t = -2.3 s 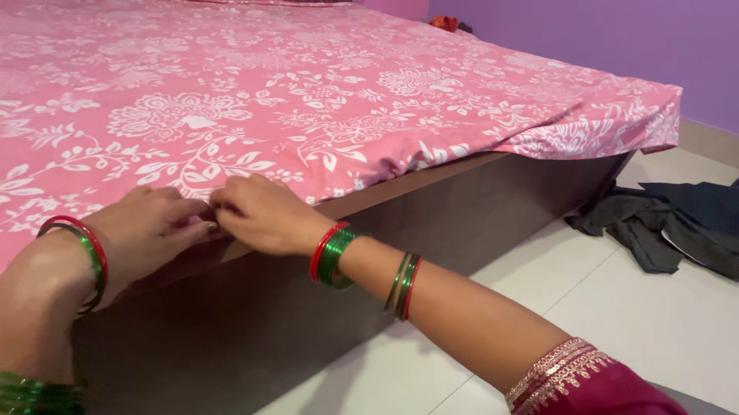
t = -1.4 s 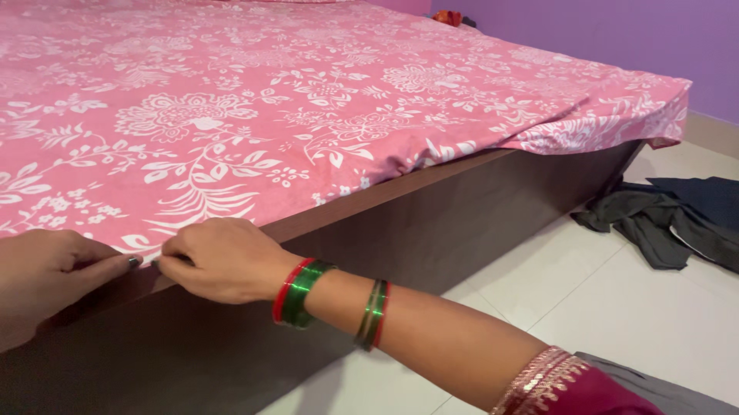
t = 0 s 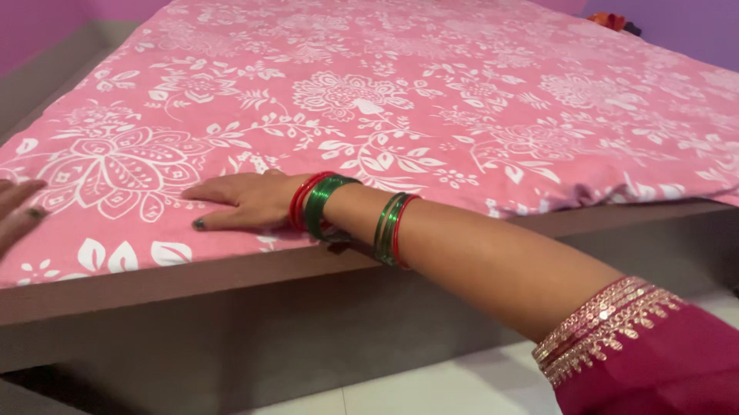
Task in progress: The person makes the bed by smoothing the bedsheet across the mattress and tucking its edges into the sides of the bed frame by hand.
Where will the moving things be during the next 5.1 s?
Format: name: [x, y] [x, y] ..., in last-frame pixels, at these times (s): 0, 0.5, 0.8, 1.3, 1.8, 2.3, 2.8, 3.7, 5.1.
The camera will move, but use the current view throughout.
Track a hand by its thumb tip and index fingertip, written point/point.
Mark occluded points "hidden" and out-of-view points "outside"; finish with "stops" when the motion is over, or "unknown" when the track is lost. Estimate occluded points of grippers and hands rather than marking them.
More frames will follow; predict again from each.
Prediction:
pink floral bedsheet: [369, 98] [364, 106] [350, 117] [378, 101] [379, 100] [379, 97] [371, 98] [382, 91] [404, 106]
left hand: [60, 236]/[63, 201] [44, 211]/outside [3, 214]/outside [18, 196]/outside [140, 202]/[128, 162] [285, 180]/[293, 155] [126, 139]/[101, 121] [109, 146]/[84, 130] [289, 147]/[281, 136]
right hand: [196, 230]/[181, 193] [189, 237]/[186, 191] [192, 233]/[186, 193] [185, 224]/[183, 184] [193, 199]/[192, 150] [209, 130]/[221, 79] [227, 141]/[243, 110] [215, 157]/[229, 114] [315, 196]/[316, 168]

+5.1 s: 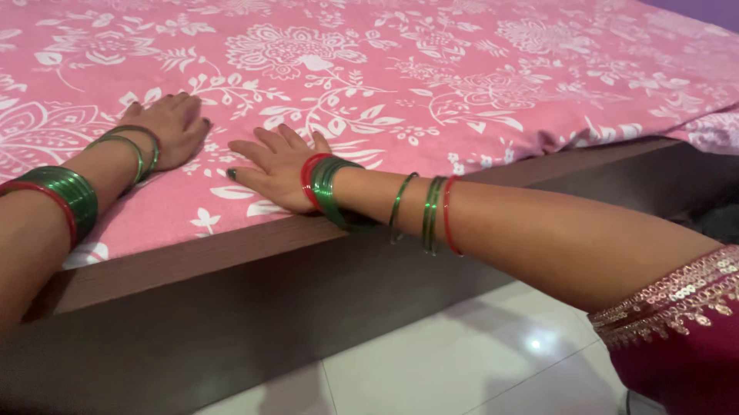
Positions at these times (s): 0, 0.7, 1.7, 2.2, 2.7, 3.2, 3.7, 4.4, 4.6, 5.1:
pink floral bedsheet: [335, 69] [325, 60] [265, 23] [277, 33] [277, 38] [290, 57] [298, 56] [290, 64] [284, 56] [298, 37]
left hand: [206, 123]/[195, 109] [200, 119]/[190, 117] outside/[13, 306] outside outside outside outside outside outside outside
right hand: [238, 178]/[238, 145] [276, 201]/[263, 154] [260, 233]/[228, 228] [236, 250]/[243, 249] [241, 239]/[282, 243] [7, 313]/[57, 297] outside/[39, 299] outside outside/[32, 302] [217, 264]/[266, 257]

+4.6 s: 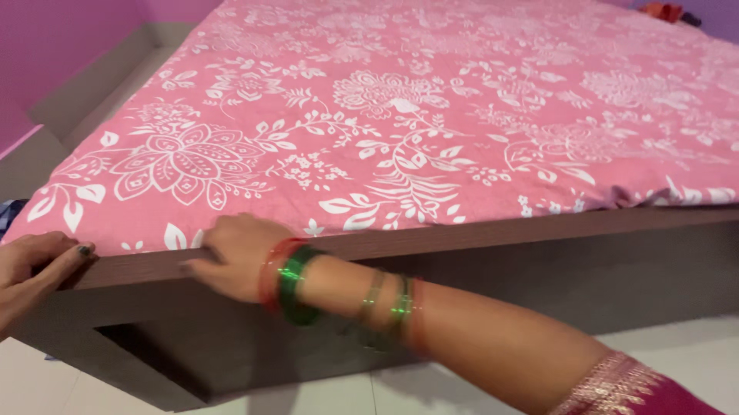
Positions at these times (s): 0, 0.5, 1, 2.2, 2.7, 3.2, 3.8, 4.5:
pink floral bedsheet: [393, 92] [412, 80] [417, 70] [432, 113] [447, 113] [452, 100] [430, 64] [436, 79]
left hand: [84, 250]/[86, 269] [130, 227]/[131, 238] [300, 214]/[287, 225] [263, 230]/[264, 229] unknown
right hand: [185, 267]/[208, 256] [333, 247]/[366, 250] [477, 194]/[486, 207] [370, 188]/[369, 162] [376, 191]/[375, 160] [374, 216]/[366, 178] [418, 216]/[416, 186] [415, 218]/[412, 187]

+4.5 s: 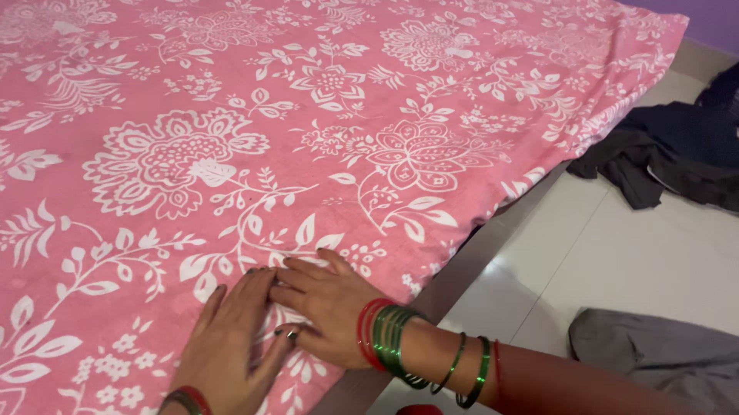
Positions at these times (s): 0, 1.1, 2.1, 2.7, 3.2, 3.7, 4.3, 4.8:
pink floral bedsheet: [242, 138] [242, 117] [363, 105] [400, 89] [464, 117] [491, 119] [476, 116] [496, 107]
left hand: [287, 335]/[266, 268] [263, 325]/[240, 264] [248, 290]/[248, 241] [314, 276]/[305, 215] [420, 247]/[423, 213] [479, 223]/[477, 201] [470, 219]/[463, 206] [490, 200]/[483, 189]
right hand: [295, 338]/[274, 291] [257, 292]/[251, 279] [331, 265]/[320, 218] [377, 230]/[358, 190] [516, 184]/[507, 175] [528, 182]/[519, 164] [527, 161]/[517, 156] [536, 186]/[524, 183]

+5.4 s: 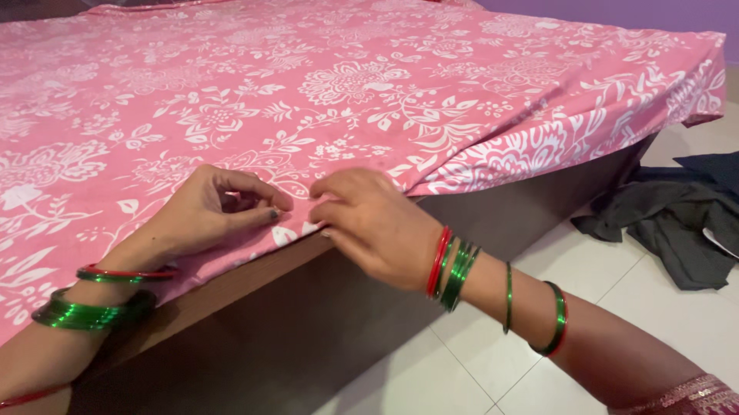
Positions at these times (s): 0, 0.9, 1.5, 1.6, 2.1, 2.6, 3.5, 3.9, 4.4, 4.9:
pink floral bedsheet: [254, 98] [238, 111] [257, 101] [252, 101] [260, 108] [271, 90] [359, 88] [357, 84] [350, 81] [336, 84]
left hand: [273, 212]/[285, 205] [276, 241]/[292, 229] [272, 208]/[285, 205] [267, 210]/[280, 207] [268, 273]/[271, 250] [324, 146]/[321, 139] [373, 159]/[372, 145] [388, 158]/[393, 126] [384, 164]/[378, 161] [374, 180]/[368, 169]
right hand: [332, 238]/[319, 221] [287, 260]/[290, 249] [295, 231]/[315, 234] [309, 217]/[321, 216] [306, 217]/[332, 228] [404, 150]/[422, 145] [449, 133]/[461, 131] [460, 100]/[460, 99] [446, 145]/[446, 145] [441, 174]/[422, 163]

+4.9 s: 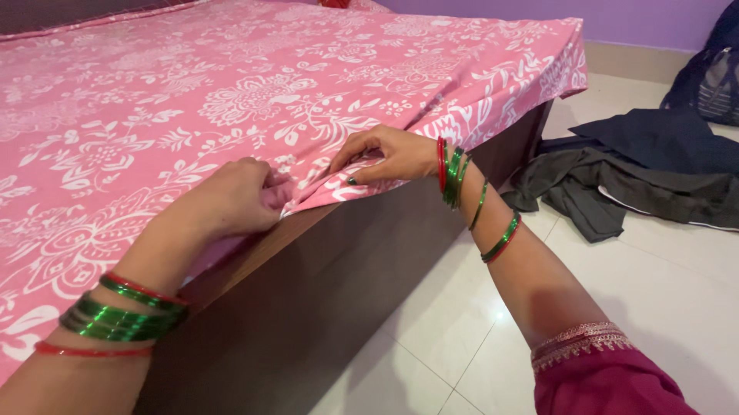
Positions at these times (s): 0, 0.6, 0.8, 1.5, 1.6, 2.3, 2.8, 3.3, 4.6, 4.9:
pink floral bedsheet: [219, 104] [240, 92] [260, 93] [248, 90] [241, 94] [231, 100] [221, 97] [219, 95] [219, 99] [223, 107]
left hand: [285, 198]/[279, 187] [247, 165]/[235, 165] [236, 153]/[231, 152] [248, 164]/[235, 166] [245, 164]/[232, 164] [244, 165]/[233, 156] [244, 161]/[234, 155] [254, 154]/[254, 159] [283, 170]/[283, 144] [279, 163]/[288, 139]
right hand: [351, 182]/[331, 173] [316, 190]/[304, 186] [296, 208]/[292, 204] [280, 211]/[292, 225] [260, 221]/[283, 225] [295, 206]/[291, 204] [303, 205]/[303, 203] [294, 196]/[308, 200] [340, 176]/[348, 178] [337, 175]/[343, 178]

